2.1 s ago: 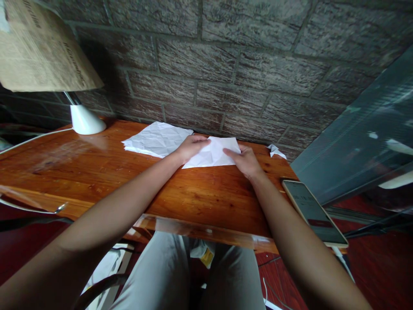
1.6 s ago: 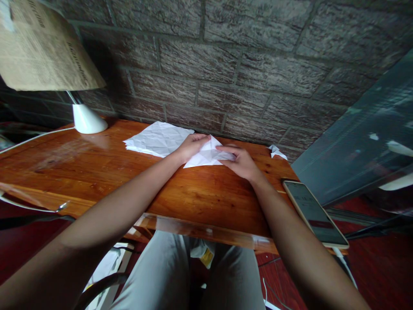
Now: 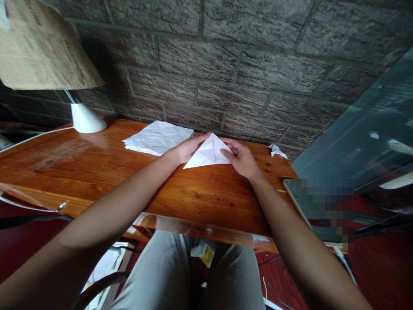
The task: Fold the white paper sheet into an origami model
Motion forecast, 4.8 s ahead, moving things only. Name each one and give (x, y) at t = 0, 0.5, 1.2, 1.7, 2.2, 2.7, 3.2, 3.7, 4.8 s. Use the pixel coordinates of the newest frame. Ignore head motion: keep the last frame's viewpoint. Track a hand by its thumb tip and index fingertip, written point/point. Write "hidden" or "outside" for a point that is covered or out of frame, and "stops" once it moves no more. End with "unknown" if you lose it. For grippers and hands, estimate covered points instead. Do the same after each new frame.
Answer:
white origami paper sheet: (210, 152) (211, 154) (216, 148) (216, 147) (217, 153) (219, 159) stops
left hand: (215, 133)/(220, 143) (215, 140)/(217, 143) (217, 159)/(220, 148) (216, 157)/(217, 149) (216, 161)/(217, 155) (222, 149)/(222, 146) (222, 148)/(224, 139) (223, 147)/(223, 141) (223, 142)/(221, 144)

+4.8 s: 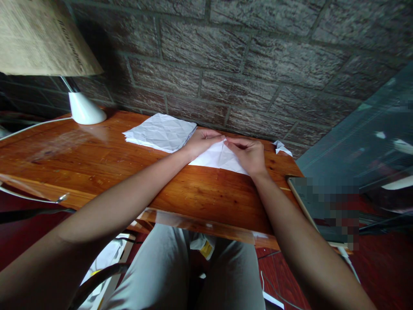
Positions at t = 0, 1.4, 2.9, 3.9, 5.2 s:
right hand: (226, 142)/(224, 138) (226, 141)/(225, 136) (218, 152)/(219, 150) (220, 148)/(226, 135) (223, 146)/(221, 141)

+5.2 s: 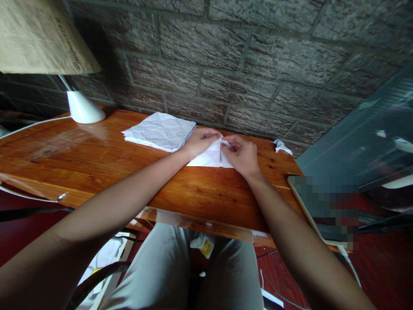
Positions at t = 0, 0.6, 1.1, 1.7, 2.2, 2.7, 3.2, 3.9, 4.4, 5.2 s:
white origami paper sheet: (216, 154) (215, 155) (215, 157) (216, 156) (215, 154) (216, 151) (214, 149) (220, 133) (222, 134) (224, 132)
left hand: (222, 136)/(223, 138) (222, 135)/(222, 139) (223, 137)/(222, 138) (224, 136)/(222, 138) (227, 136)/(224, 139) (226, 138)/(222, 137) (222, 127)/(215, 137) (224, 146)/(223, 138) stops
right hand: (222, 145)/(221, 140) (222, 145)/(219, 140) (222, 146)/(217, 141) (225, 144)/(219, 138) (220, 146)/(221, 138) (219, 148)/(222, 138) (217, 155)/(220, 148) (230, 139)/(237, 134) (225, 140)/(231, 145) (225, 140)/(230, 143)

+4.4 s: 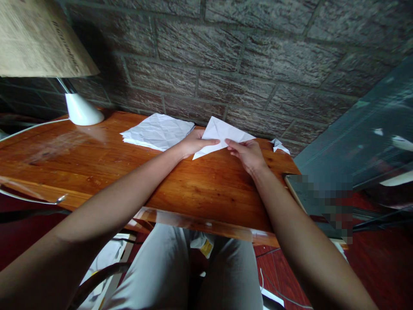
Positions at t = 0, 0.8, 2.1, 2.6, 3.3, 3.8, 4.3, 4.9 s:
white origami paper sheet: (219, 134) (222, 132) (214, 159) (214, 157) (212, 160) stops
left hand: (222, 143)/(221, 139) (222, 144)/(220, 139) (221, 135)/(219, 137) (210, 120)/(216, 123) (212, 126)/(217, 127) (215, 128)/(219, 130) stops
right hand: (223, 140)/(229, 145) (222, 140)/(228, 143) (218, 152)/(218, 148) (218, 152)/(217, 148) (215, 152)/(214, 149) stops

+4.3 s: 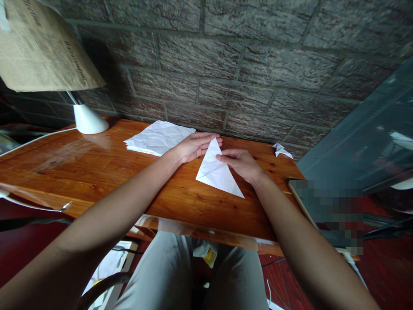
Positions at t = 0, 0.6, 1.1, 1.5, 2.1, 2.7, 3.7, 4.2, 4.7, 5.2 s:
left hand: (215, 136)/(219, 136) (216, 135)/(220, 137) (216, 137)/(219, 137) (217, 136)/(219, 136) (221, 136)/(219, 136) (219, 137)/(219, 136) (219, 134)/(218, 138) (219, 134)/(216, 136) (217, 127)/(213, 138) (221, 134)/(216, 141)

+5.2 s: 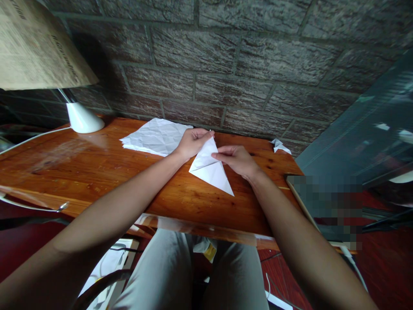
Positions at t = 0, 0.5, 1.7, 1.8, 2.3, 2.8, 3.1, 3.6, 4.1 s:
white origami paper sheet: (210, 165) (212, 161) (228, 145) (227, 144) (221, 144) (214, 146) (215, 158) (211, 154) (213, 157)
left hand: (218, 130)/(213, 138) (219, 135)/(211, 146) (220, 149)/(221, 146) (220, 147)/(219, 145) (217, 137)/(212, 133) (217, 136)/(216, 140) (223, 146)/(221, 147) stops
right hand: (210, 156)/(211, 156) (213, 152)/(213, 153) (230, 138)/(231, 138) (232, 132)/(231, 139) (222, 144)/(224, 141) (230, 135)/(234, 133) (224, 143)/(226, 136) (213, 155)/(214, 138) (220, 152)/(217, 139)

